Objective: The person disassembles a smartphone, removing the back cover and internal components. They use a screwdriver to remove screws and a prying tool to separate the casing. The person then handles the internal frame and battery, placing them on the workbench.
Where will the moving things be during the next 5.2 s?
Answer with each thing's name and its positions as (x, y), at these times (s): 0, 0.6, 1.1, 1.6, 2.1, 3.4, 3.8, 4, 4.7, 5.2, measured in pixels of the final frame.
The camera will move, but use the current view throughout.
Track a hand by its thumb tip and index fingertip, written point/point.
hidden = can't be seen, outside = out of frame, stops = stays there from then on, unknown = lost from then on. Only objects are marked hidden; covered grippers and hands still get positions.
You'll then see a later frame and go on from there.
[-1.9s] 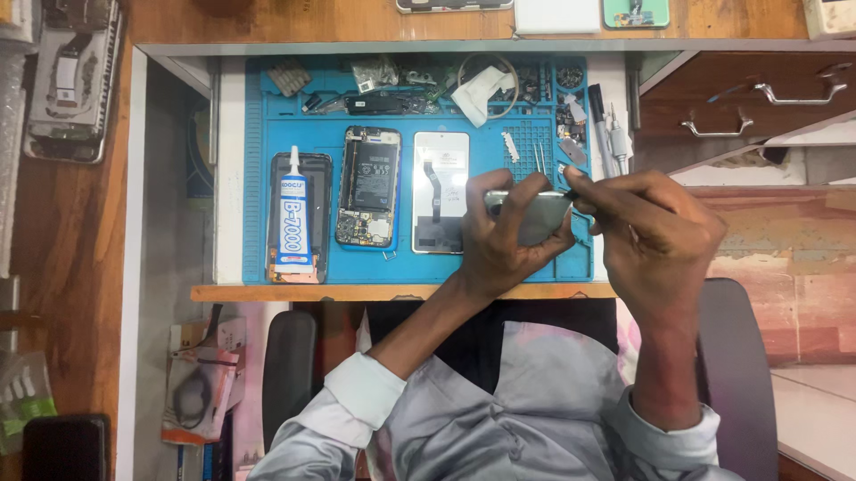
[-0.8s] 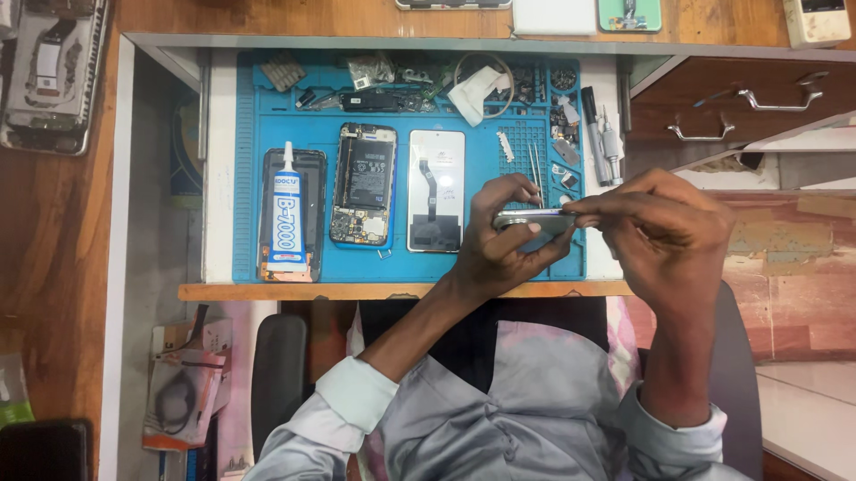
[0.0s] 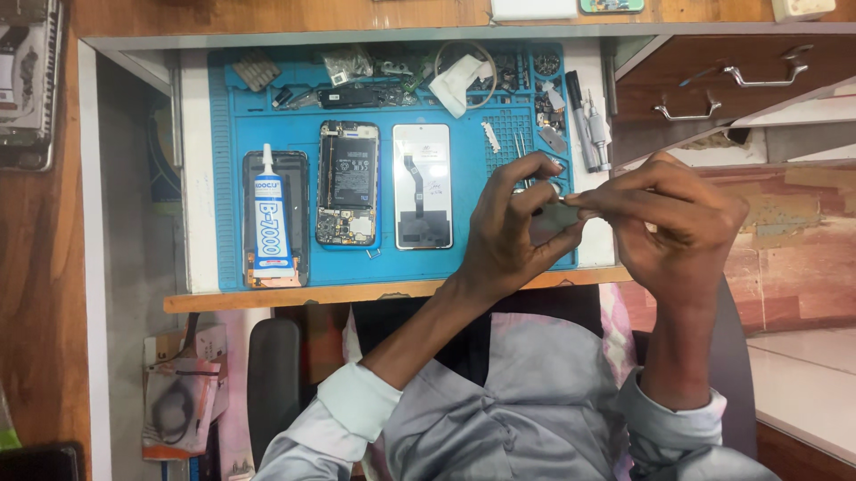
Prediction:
pale green phone back cover: (551, 223) (552, 222) (554, 220) (559, 217) (559, 218) (541, 215) (517, 204) (515, 206) (514, 208) (502, 208)
smartphone body with black internals: (551, 200) (549, 200) (546, 200) (554, 199) (554, 200) (533, 194) (515, 181) (515, 184) (510, 182) (497, 179)
small thin prying pick: (563, 200) (568, 199) (571, 196) (591, 199) (579, 199) (553, 199) (551, 189) (546, 188) (532, 185) (545, 191)
left hand: (587, 222)/(553, 185) (582, 220)/(557, 186) (577, 224)/(564, 180) (576, 216)/(567, 174) (578, 224)/(570, 179) (570, 217)/(550, 179) (552, 197)/(525, 164) (550, 202)/(523, 166) (550, 208)/(526, 170) (534, 231)/(501, 153)
right hand: (611, 196)/(582, 190) (609, 198)/(587, 186) (604, 192)/(595, 183) (615, 192)/(610, 176) (612, 189)/(597, 172) (581, 184)/(573, 185) (566, 187)/(572, 170) (558, 189)/(566, 171) (552, 188)/(553, 170) (554, 194)/(560, 169)

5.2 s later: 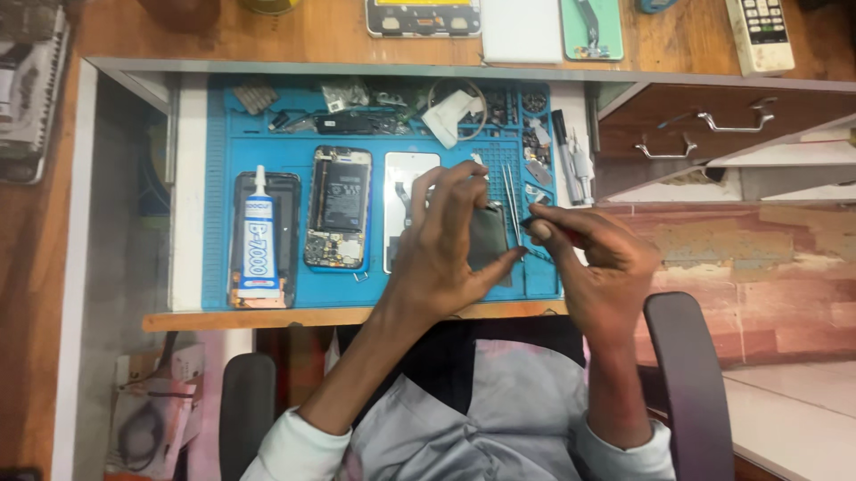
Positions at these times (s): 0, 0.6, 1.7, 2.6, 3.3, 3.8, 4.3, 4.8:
pale green phone back cover: (486, 237) (477, 238) (478, 266) (456, 262) (460, 261) (457, 254) (455, 249) (455, 242)
smartphone body with black internals: (481, 208) (477, 209) (491, 245) (456, 250) (447, 245) (434, 240) (439, 236) (458, 229)
small thin prying pick: (527, 222) (504, 222) (514, 247) (542, 205) (531, 161) hidden hidden hidden
left hand: (516, 259)/(485, 185) (512, 277)/(474, 194) (517, 259)/(495, 230) (470, 262)/(450, 235) (460, 242)/(441, 219) (462, 249)/(439, 190) (468, 262)/(429, 179) (469, 232)/(456, 173)
right hand: (535, 225)/(541, 202) (515, 229)/(517, 218) (535, 262)/(525, 248) (550, 219)/(554, 198) (526, 165)/(541, 150) (468, 259)/(449, 213) (479, 235)/(454, 214) (462, 223)/(464, 220)

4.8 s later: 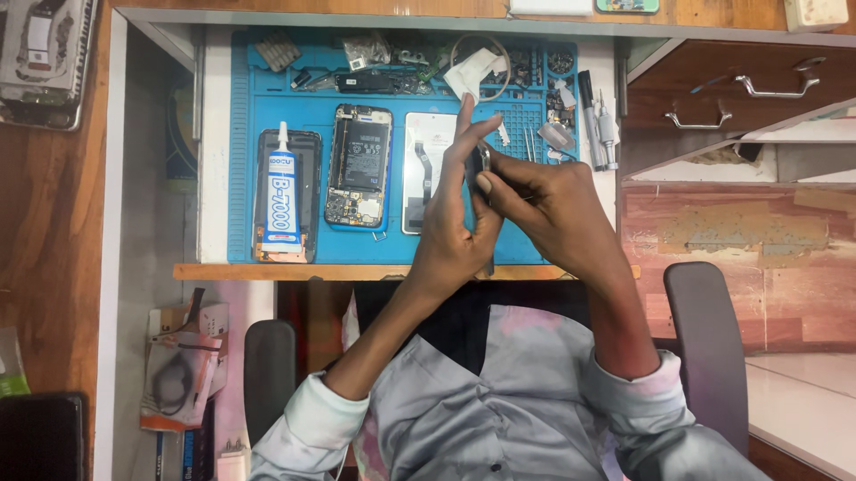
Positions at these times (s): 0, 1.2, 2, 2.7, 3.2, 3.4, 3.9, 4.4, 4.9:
pale green phone back cover: (479, 200) (479, 185) (495, 174) (501, 176) (498, 173) (485, 162) (483, 170) (489, 167) (508, 147)
smartphone body with black internals: (483, 187) (497, 184) (514, 181) (517, 182) (518, 179) (498, 161) (501, 166) (515, 172) (535, 169)
left hand: (494, 191)/(484, 127) (511, 229)/(450, 116) (505, 234)/(467, 133) (517, 253)/(466, 145) (508, 243)/(470, 139) (507, 237)/(464, 140) (500, 239)/(465, 137) (497, 227)/(485, 141) (505, 216)/(512, 146)
right hand: (487, 181)/(489, 180) (493, 162)/(505, 184) (516, 141)/(517, 166) (521, 129)/(522, 165) (523, 120)/(517, 151) (489, 196)/(506, 126) (499, 194)/(501, 135) (510, 182)/(510, 130) (536, 172)/(529, 131)

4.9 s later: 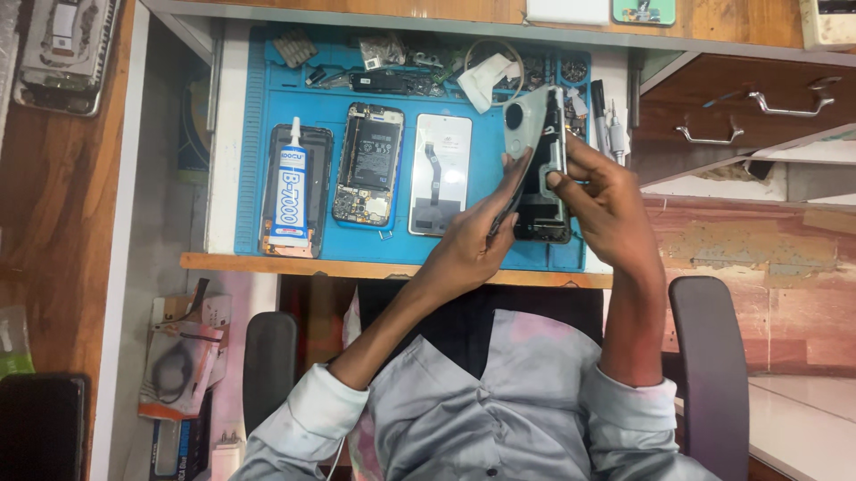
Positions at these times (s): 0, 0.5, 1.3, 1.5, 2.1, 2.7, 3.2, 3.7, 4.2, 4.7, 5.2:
pale green phone back cover: (522, 150) (524, 159) (489, 179) (483, 185) (465, 205) (465, 207) (474, 206) (468, 204) (472, 207) (478, 194) (482, 201)
smartphone body with black internals: (547, 174) (545, 188) (504, 175) (489, 181) (473, 191) (488, 192) (504, 192) (502, 192) (504, 191) (509, 191) (513, 195)
left hand: (515, 219)/(525, 149) (505, 242)/(534, 175) (508, 191)/(483, 111) (488, 193)/(473, 119) (462, 182)/(461, 120) (474, 179)/(470, 114) (486, 191)/(477, 121) (509, 212)/(443, 120) (519, 211)/(511, 192) (510, 209)/(506, 195) (501, 216)/(461, 126)
right hand: (547, 177)/(543, 136) (544, 188)/(545, 140) (508, 222)/(516, 169) (496, 230)/(502, 170) (486, 239)/(483, 181) (499, 233)/(507, 178) (518, 222)/(529, 170) (524, 219)/(533, 177) (524, 220)/(535, 173) (523, 222)/(536, 176) (526, 230)/(544, 186)

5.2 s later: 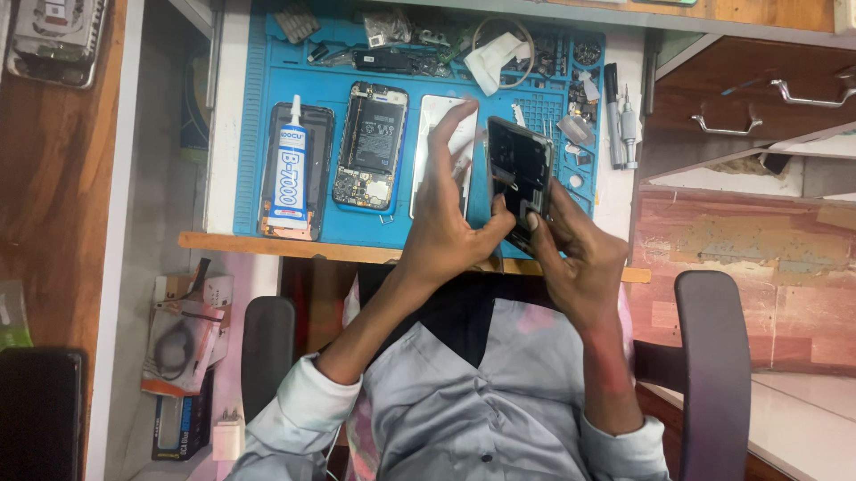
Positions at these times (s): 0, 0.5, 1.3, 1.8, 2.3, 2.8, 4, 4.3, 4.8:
pale green phone back cover: (488, 184) (484, 191) (482, 192) (511, 188) (502, 195) (506, 197) (526, 215) (535, 232) (529, 233)
smartphone body with black internals: (520, 180) (518, 182) (540, 186) (549, 180) (543, 178) (543, 179) (493, 149) (500, 166) (500, 162)
left hand: (506, 202)/(468, 105) (499, 194)/(494, 165) (496, 190)/(493, 177) (532, 227)/(501, 138) (520, 240)/(492, 133) (524, 238)/(494, 134) (454, 185)/(481, 125) (471, 200)/(495, 147) (464, 199)/(488, 145)
right hand: (532, 218)/(553, 172) (518, 233)/(540, 194) (547, 221)/(573, 177) (561, 208)/(589, 188) (548, 212)/(561, 191) (536, 203)/(542, 185) (486, 257)/(498, 233) (490, 256)/(496, 231) (486, 259)/(490, 237)

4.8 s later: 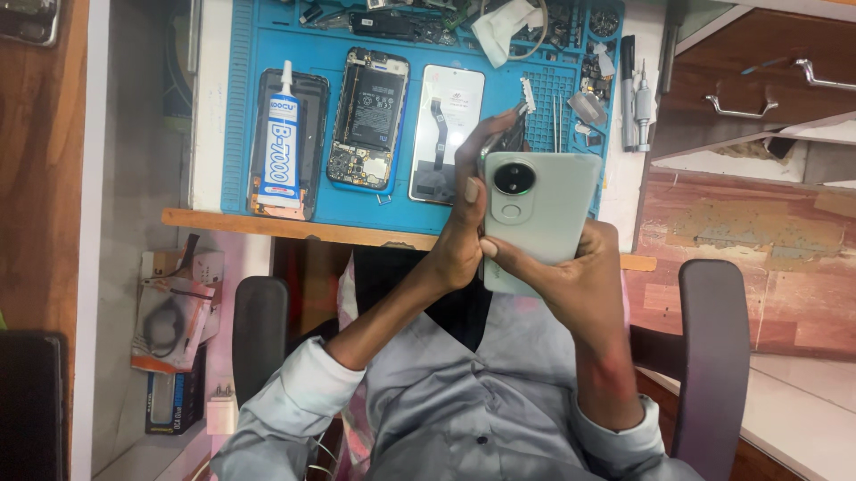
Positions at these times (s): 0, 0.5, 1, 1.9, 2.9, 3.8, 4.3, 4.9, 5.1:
pale green phone back cover: (538, 219) (516, 226) (527, 228) (512, 195) (503, 141) (504, 158) (495, 156) stops
smartphone body with black internals: (510, 140) (507, 143) (478, 240) (538, 165) (529, 150) stops
metal tweezers: (558, 127) (558, 127) (558, 127) (558, 127) (558, 127) (558, 127) (574, 131) (569, 144) (569, 144)
left hand: (471, 182)/(497, 122) (448, 174)/(496, 142) (459, 172)/(508, 157) (472, 166)/(512, 100) (521, 90)/(517, 70) (538, 120)/(512, 89) (516, 152)/(522, 65) (507, 162)/(511, 58) (508, 161)/(512, 60)
right hand: (491, 246)/(496, 222) (486, 252)/(485, 237) (499, 256)/(500, 246) (460, 244)/(497, 198) (524, 199)/(549, 159) (540, 178)/(546, 157) (567, 167)/(579, 156) (647, 140)/(659, 128) (665, 133)/(683, 107)

